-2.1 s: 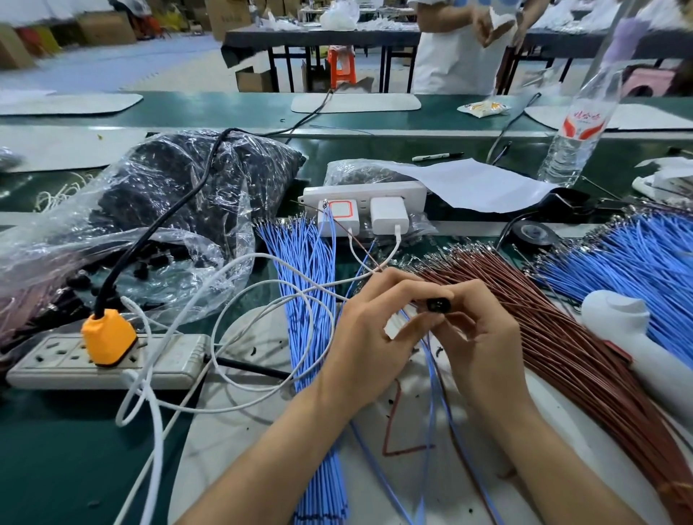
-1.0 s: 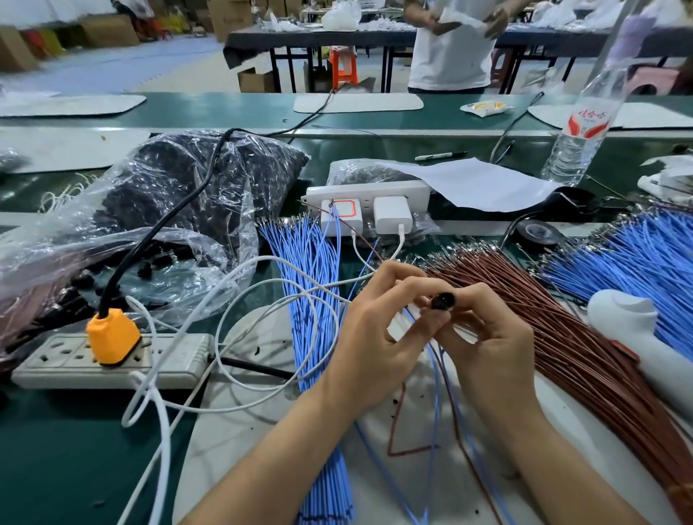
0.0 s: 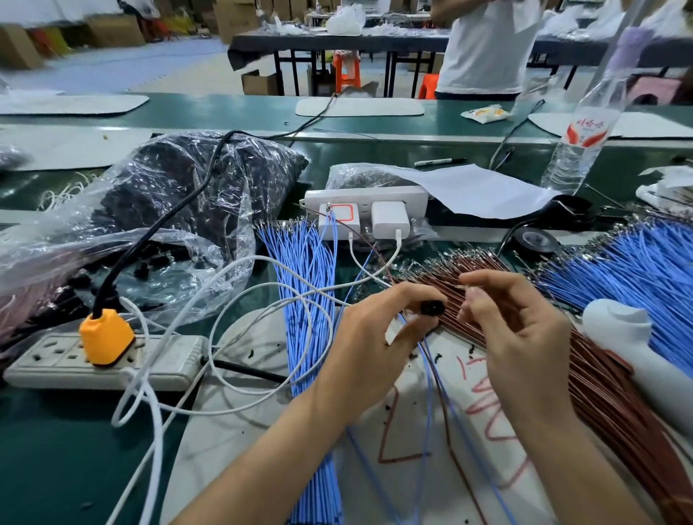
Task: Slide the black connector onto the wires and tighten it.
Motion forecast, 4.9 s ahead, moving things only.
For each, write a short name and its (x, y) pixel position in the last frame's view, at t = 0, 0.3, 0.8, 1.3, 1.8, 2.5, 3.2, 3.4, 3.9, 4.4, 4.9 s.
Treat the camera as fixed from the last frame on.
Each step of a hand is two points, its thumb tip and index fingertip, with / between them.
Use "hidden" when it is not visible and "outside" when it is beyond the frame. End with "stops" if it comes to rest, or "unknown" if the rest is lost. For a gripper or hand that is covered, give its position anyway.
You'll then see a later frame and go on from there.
black connector with blue and brown wires: (432, 308) (430, 307) (431, 313) (433, 317) (435, 319) (435, 317) (429, 308) (428, 311) (433, 323) (438, 327) (441, 323)
left hand: (429, 314)/(437, 294) (429, 312)/(435, 294) (433, 316)/(437, 296) (443, 322)/(435, 307) (438, 323)/(435, 308) (438, 326)/(442, 299) (428, 314)/(438, 301) (427, 319)/(438, 305) (440, 328)/(444, 307) (445, 338)/(442, 320) (448, 334)/(444, 313)
right hand: (466, 289)/(462, 282) (449, 304)/(447, 296) (443, 308)/(443, 308) (450, 311)/(447, 316) (453, 317)/(442, 317) (448, 306)/(451, 309) (449, 299)/(450, 300) (439, 306)/(442, 302) (446, 316)/(448, 319) (445, 323)/(442, 324) (451, 319)/(447, 319)

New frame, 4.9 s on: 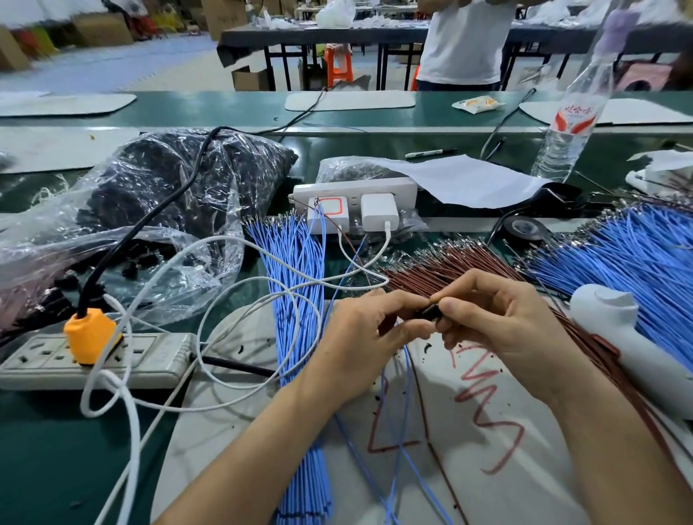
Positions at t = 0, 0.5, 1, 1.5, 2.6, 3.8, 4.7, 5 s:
black connector with blue and brown wires: (429, 313) (428, 316) (421, 310) (406, 285) (428, 305) (427, 315) (410, 287) (411, 289)
left hand: (435, 323)/(432, 302) (424, 323)/(431, 307) (426, 312)/(431, 307) (402, 292)/(418, 273) (423, 317)/(430, 302) (423, 325)/(425, 319) (404, 294)/(423, 272) (407, 296)/(424, 275)
right hand: (439, 308)/(435, 308) (444, 313)/(435, 314) (429, 303)/(430, 306) (434, 289)/(433, 276) (443, 290)/(433, 302) (433, 302)/(428, 313) (446, 284)/(441, 282) (437, 292)/(441, 292)

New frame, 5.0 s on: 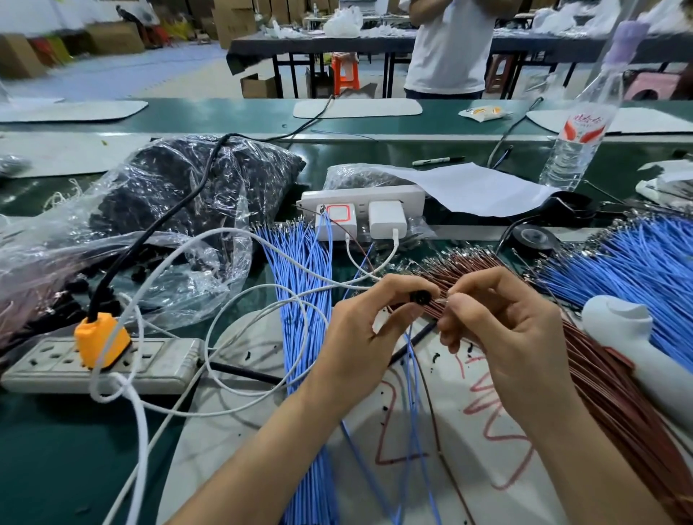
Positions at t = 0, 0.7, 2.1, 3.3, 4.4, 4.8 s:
black connector with blue and brown wires: (420, 298) (424, 303) (434, 311) (417, 293) (425, 305) (430, 314)
left hand: (415, 304)/(433, 283) (426, 308)/(434, 287) (432, 314)/(436, 297) (416, 302)/(423, 288) (423, 313)/(437, 289) (427, 317)/(436, 294)
right hand: (446, 301)/(451, 301) (416, 313)/(424, 304) (416, 318)/(418, 311) (404, 329)/(410, 308) (442, 297)/(439, 296) (441, 302)/(439, 306)

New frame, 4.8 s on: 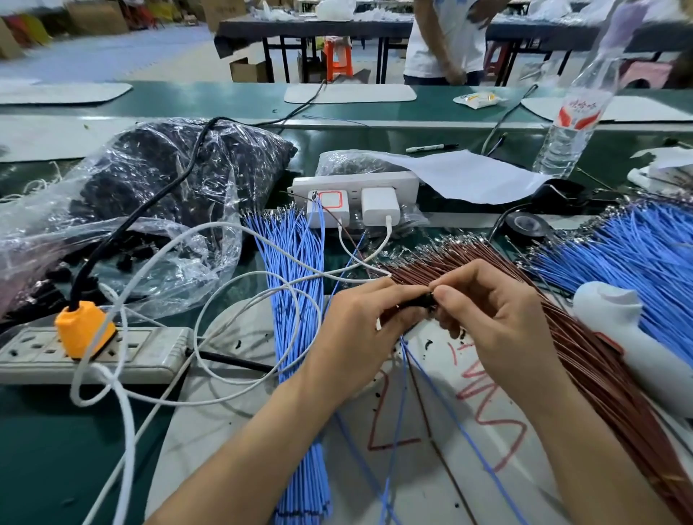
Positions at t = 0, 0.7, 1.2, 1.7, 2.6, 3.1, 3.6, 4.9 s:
black connector with blue and brown wires: (422, 301) (422, 310) (427, 311) (423, 298) (434, 303) (581, 246) (519, 278) (389, 292)
left hand: (419, 304)/(428, 281) (425, 311)/(424, 292) (425, 314)/(429, 298) (423, 303)/(433, 281) (428, 307)/(443, 286) (416, 321)/(438, 291) outside/(651, 501) (333, 298)/(331, 263)
right hand: (433, 289)/(431, 293) (434, 304)/(427, 302) (441, 305)/(427, 307) (445, 292)/(420, 281) (453, 289)/(394, 298) (577, 232)/(537, 226) (520, 242)/(500, 254) (468, 275)/(445, 272)

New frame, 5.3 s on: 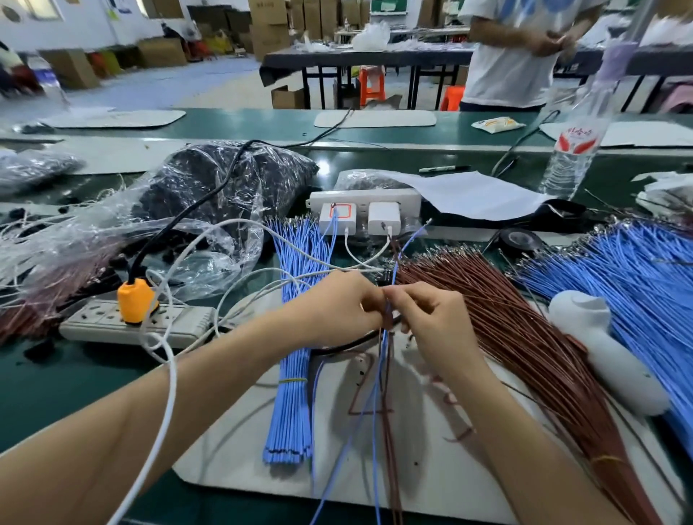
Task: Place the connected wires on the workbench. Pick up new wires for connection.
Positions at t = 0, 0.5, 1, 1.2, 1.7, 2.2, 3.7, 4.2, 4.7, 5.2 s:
blue and brown wire pair: (392, 284) (439, 258) (400, 243) (347, 213) (365, 198) (416, 220) (431, 284) (444, 277) (450, 272) (449, 264)
small black connector: hidden hidden hidden hidden hidden hidden hidden (383, 301) (388, 295) (392, 290)
left hand: (381, 314)/(388, 326) (398, 278)/(410, 261) (390, 227)/(406, 238) (312, 179)/(328, 180) (312, 141)/(329, 137) (370, 153)/(388, 144) (225, 250)/(228, 249) (386, 315)/(400, 304) (395, 298)/(397, 287) (393, 300)/(401, 286)
right hand: (387, 288)/(378, 292) (441, 255)/(430, 272) (402, 287)/(389, 268) (424, 296)/(406, 256) (389, 316)/(379, 316) (390, 303)/(411, 296) (404, 293)/(404, 290) (427, 274)/(429, 272) (439, 258)/(442, 272) (437, 249)/(442, 269)

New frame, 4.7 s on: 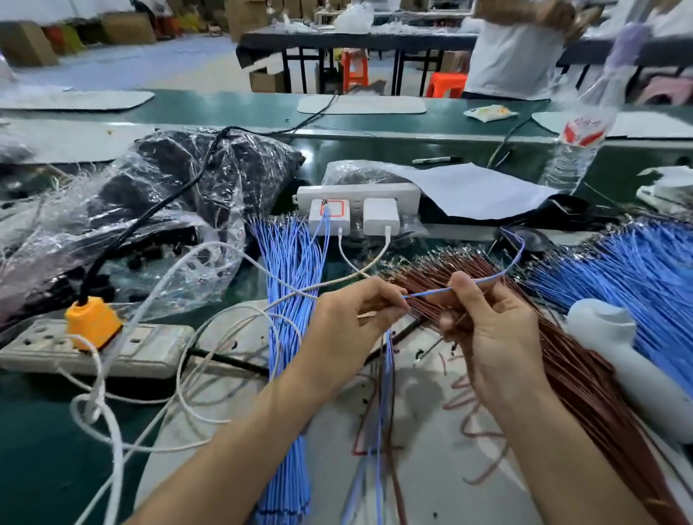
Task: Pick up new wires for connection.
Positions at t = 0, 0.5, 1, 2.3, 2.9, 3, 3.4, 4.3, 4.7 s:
blue and brown wire pair: (466, 286) (472, 282) (486, 285) (491, 286) (525, 277) (526, 276) (528, 268) (403, 320) (401, 319)
small black connector: (394, 312) (397, 304) (400, 309) (443, 292) (591, 262) (599, 263) (650, 265) (418, 303) (416, 303)
left hand: (400, 313)/(405, 303) (398, 315)/(408, 300) (401, 319)/(411, 301) (376, 311)/(408, 306) (374, 321)/(403, 313) (364, 320)/(396, 313) (319, 298)/(336, 298) (414, 308)/(411, 292) (411, 304)/(407, 291)
right hand: (453, 269)/(457, 285) (456, 263)/(463, 288) (440, 273)/(451, 302) (459, 275)/(445, 284) (605, 239)/(605, 278) (619, 240)/(620, 284) (628, 229)/(634, 265) (400, 323)/(407, 302) (393, 327)/(392, 297)

